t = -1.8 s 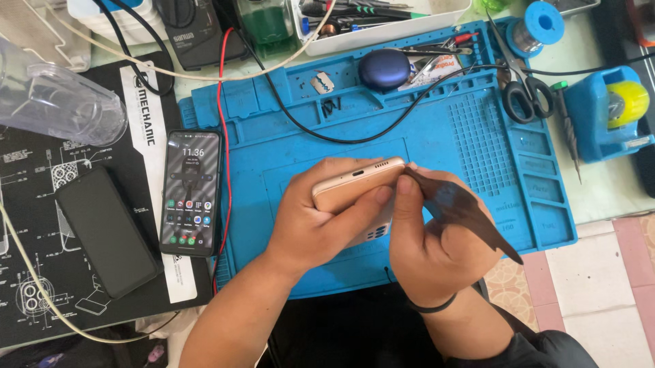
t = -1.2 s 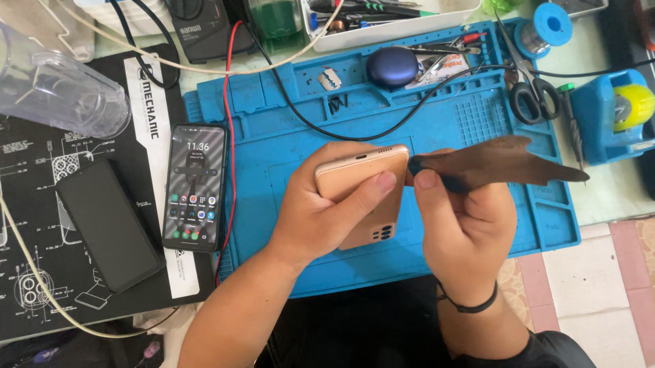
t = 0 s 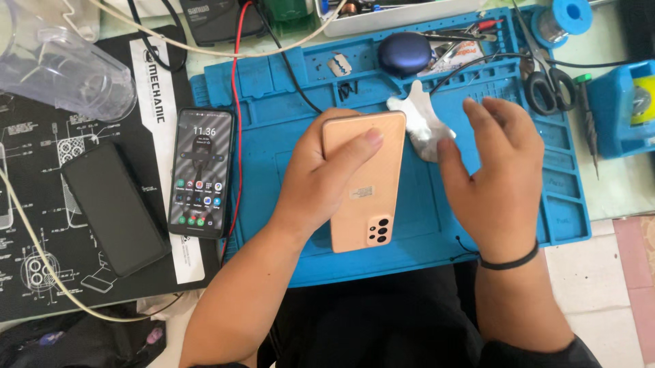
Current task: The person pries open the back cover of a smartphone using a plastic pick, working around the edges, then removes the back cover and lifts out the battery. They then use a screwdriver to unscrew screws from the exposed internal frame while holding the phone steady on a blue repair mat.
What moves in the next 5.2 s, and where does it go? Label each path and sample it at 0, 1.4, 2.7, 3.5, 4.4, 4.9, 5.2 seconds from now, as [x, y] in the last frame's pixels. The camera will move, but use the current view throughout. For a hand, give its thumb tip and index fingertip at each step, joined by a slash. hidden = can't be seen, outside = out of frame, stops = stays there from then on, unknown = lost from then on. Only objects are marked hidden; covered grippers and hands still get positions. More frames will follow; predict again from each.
peach smartphone: [363, 182] [367, 190] [365, 194] [367, 195] stops
left hand: [373, 138]/[370, 126] [391, 159]/[385, 144] [390, 161]/[383, 149] [391, 166]/[384, 150] [389, 169]/[380, 152] [389, 170]/[382, 152] [390, 174]/[382, 156]
right hand: [452, 141]/[471, 104] [417, 150]/[411, 122] [421, 144]/[406, 125] [428, 137]/[414, 130] [415, 153]/[423, 140] [413, 159]/[427, 125] [427, 148]/[431, 133]

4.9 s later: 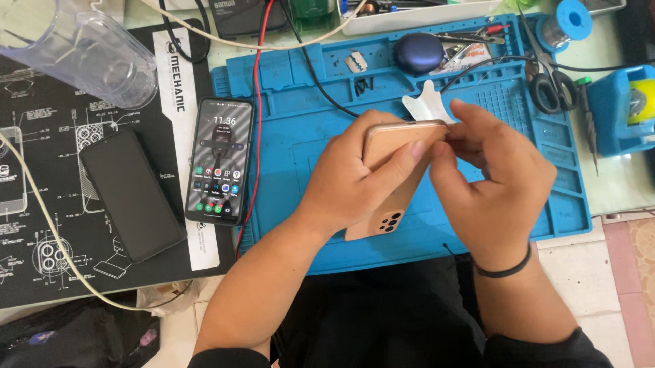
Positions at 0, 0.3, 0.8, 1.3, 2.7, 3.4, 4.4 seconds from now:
peach smartphone: [392, 179] [394, 181] [389, 178] [394, 183] [378, 160] [380, 162] [389, 176]
thin metal pry tool: [429, 109] [429, 109] [429, 109] [429, 109] [429, 109] [429, 109] [546, 149]
left hand: [417, 151]/[407, 137] [417, 156]/[408, 140] [411, 140]/[403, 130] [412, 145]/[403, 134] [388, 112]/[376, 105] [394, 117]/[380, 105] [391, 164]/[374, 140]
right hand: [440, 141]/[456, 106] [452, 132]/[458, 116] [440, 130]/[461, 102] [457, 124]/[467, 101] [529, 166]/[522, 162] [525, 144]/[539, 131] [461, 175]/[467, 170]

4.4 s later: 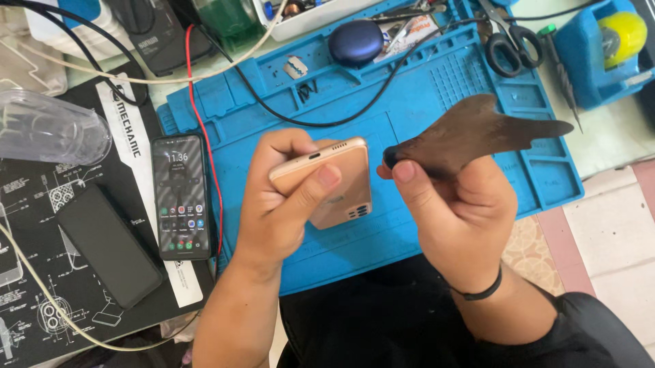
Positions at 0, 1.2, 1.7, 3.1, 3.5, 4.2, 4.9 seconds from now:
peach smartphone: [333, 186] [335, 186] [342, 192] [356, 219] [354, 233] [358, 230] [373, 224]
thin metal pry tool: [473, 135] [434, 161] [452, 109] [488, 249] [478, 282] [494, 134] [405, 136]
left hand: [330, 174]/[312, 151] [356, 186]/[347, 150] [360, 193]/[358, 159] [389, 240]/[392, 228] [391, 277]/[384, 250] [400, 256]/[380, 251] [418, 252]/[330, 157]
right hand: [402, 172]/[410, 164] [376, 149]/[385, 152] [411, 171]/[411, 153] [416, 237]/[435, 221] [404, 247]/[428, 237] [465, 184]/[460, 173] [426, 231]/[359, 155]

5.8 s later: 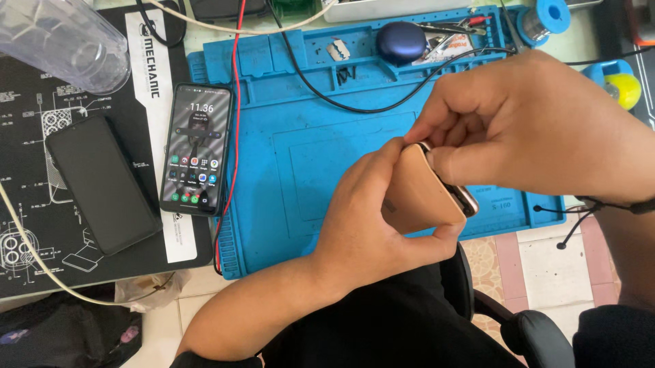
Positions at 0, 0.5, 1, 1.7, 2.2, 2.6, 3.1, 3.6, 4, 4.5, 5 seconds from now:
peach smartphone: [425, 192] [426, 194] [431, 191] [438, 189] [438, 192] [437, 196] [411, 208] [389, 200] [363, 184] [375, 181] [393, 171]
left hand: [449, 228]/[401, 143] [452, 231]/[410, 141] [457, 229]/[418, 144] [460, 228]/[412, 148] [461, 226]/[412, 150] [455, 237]/[417, 158] [437, 251]/[373, 162] [419, 239]/[353, 165] [397, 213]/[327, 153] [406, 218]/[345, 146] [388, 197]/[360, 133]
right hand: [441, 161]/[424, 141] [432, 150]/[432, 139] [441, 147]/[449, 138] [434, 152]/[442, 145] [433, 138]/[434, 138] [423, 144]/[433, 152] [403, 103]/[402, 115] [575, 191]/[582, 198] [585, 207]/[583, 207] [603, 194]/[595, 194] [447, 203]/[430, 134]

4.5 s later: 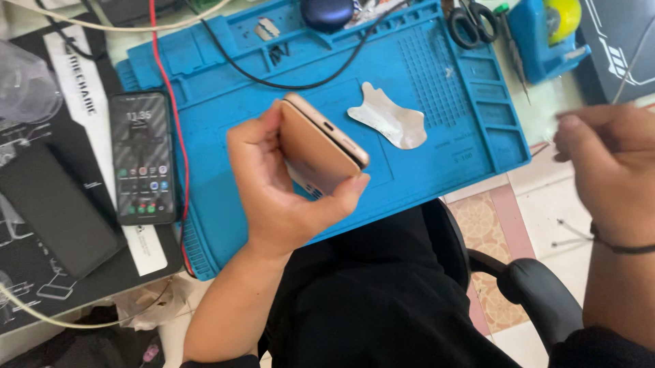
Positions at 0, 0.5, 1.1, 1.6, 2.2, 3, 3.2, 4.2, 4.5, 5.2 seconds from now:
peach smartphone: [319, 151] [332, 137] [327, 142] [329, 136] [345, 155] [286, 150] [294, 149] [304, 155] [314, 162] [318, 160]
left hand: [359, 182]/[281, 122] [338, 166]/[301, 107] [369, 181]/[303, 111] [379, 172]/[305, 105] [393, 193]/[319, 116] [297, 130]/[252, 117] [312, 136]/[263, 112] [334, 145]/[287, 117] [344, 158]/[310, 110] [347, 201]/[306, 94]
right hand: [563, 122]/[556, 124] [384, 157]/[350, 89] [373, 170]/[322, 91] [391, 151]/[368, 116] [375, 139]/[327, 98] [370, 203]/[374, 186] [376, 212]/[371, 179] [362, 202]/[368, 198] [352, 205]/[332, 74] [342, 181]/[327, 73]

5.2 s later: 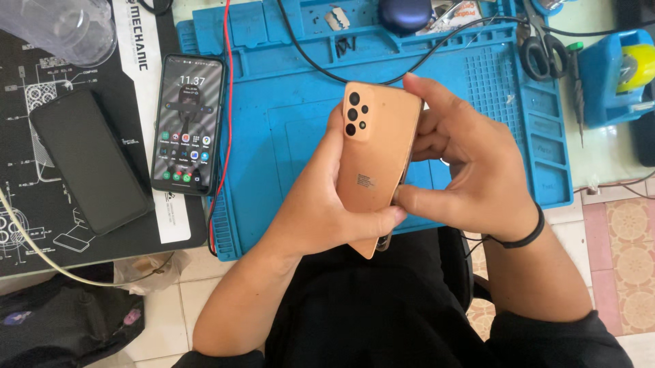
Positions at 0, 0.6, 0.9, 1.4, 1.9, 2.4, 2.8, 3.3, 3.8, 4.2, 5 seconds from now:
peach smartphone: [376, 166] [374, 163] [376, 167] [376, 168] [375, 167] [373, 167] [373, 168] [365, 160] [370, 166] [383, 175] [330, 184]
left hand: [400, 213]/[375, 96] [392, 207]/[349, 84] [387, 218]/[372, 97] [388, 221]/[369, 98] [390, 219]/[367, 95] [387, 220]/[369, 97] [388, 221]/[369, 105] [383, 210]/[344, 99] [388, 213]/[333, 101] [406, 216]/[335, 113] [356, 226]/[329, 119]
right hand: [394, 191]/[411, 80] [392, 195]/[414, 77] [395, 200]/[423, 83] [398, 188]/[422, 84] [398, 182]/[421, 82] [397, 173]/[421, 81] [400, 168]/[421, 83] [412, 181]/[443, 110] [406, 187]/[435, 144] [425, 182]/[459, 159] [615, 184]/outside

